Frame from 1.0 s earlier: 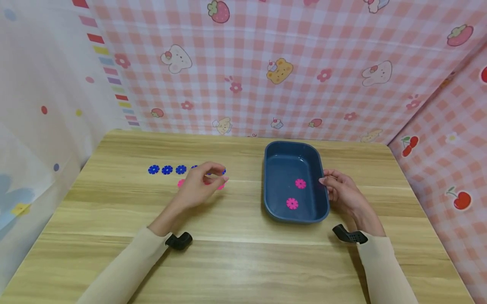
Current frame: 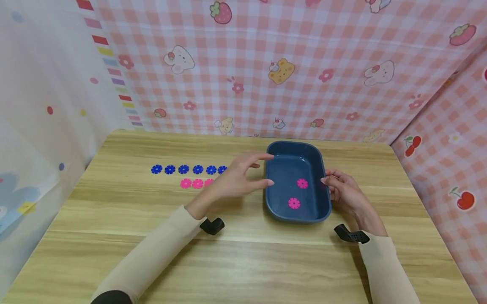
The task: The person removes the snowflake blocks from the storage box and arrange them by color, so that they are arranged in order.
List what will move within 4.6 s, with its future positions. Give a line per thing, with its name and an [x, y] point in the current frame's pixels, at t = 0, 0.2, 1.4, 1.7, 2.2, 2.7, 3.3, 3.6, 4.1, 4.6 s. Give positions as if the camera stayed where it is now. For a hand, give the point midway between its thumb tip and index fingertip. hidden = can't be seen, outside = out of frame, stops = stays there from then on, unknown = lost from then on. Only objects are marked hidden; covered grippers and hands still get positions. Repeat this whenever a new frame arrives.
pink snowflake block: [294, 203] [294, 203] [294, 203] [293, 204] [300, 200] [302, 181] [275, 174] [251, 175] [222, 172] [190, 175]
left hand: [271, 169] [281, 174] [291, 203] [291, 203] [296, 196] [298, 180] [270, 173] [248, 173] [218, 172] [189, 173]

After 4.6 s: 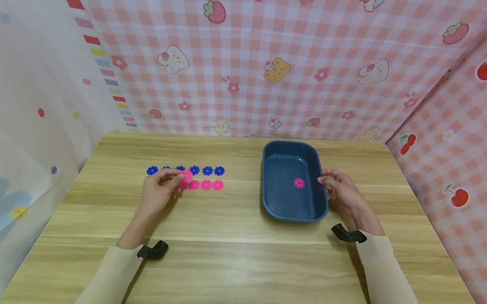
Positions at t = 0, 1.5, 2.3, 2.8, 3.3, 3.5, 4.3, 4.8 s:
pink snowflake block: [186, 176] hidden [170, 186] stops
left hand: [186, 174] [180, 175] [218, 173] [241, 171] [265, 170] [275, 170] [302, 179] [297, 183]

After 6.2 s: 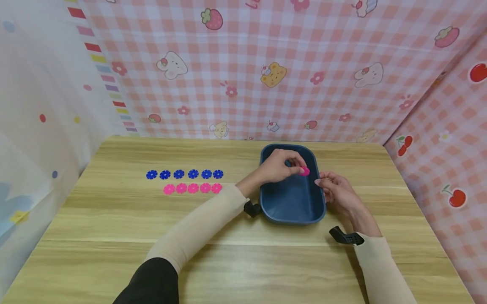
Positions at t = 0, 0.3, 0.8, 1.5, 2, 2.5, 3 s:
pink snowflake block: [305, 171] [302, 169] [288, 168] [252, 168] [209, 173] [171, 178] [150, 187]
left hand: [300, 169] [298, 166] [285, 165] [250, 166] [208, 171] [171, 175] [151, 183]

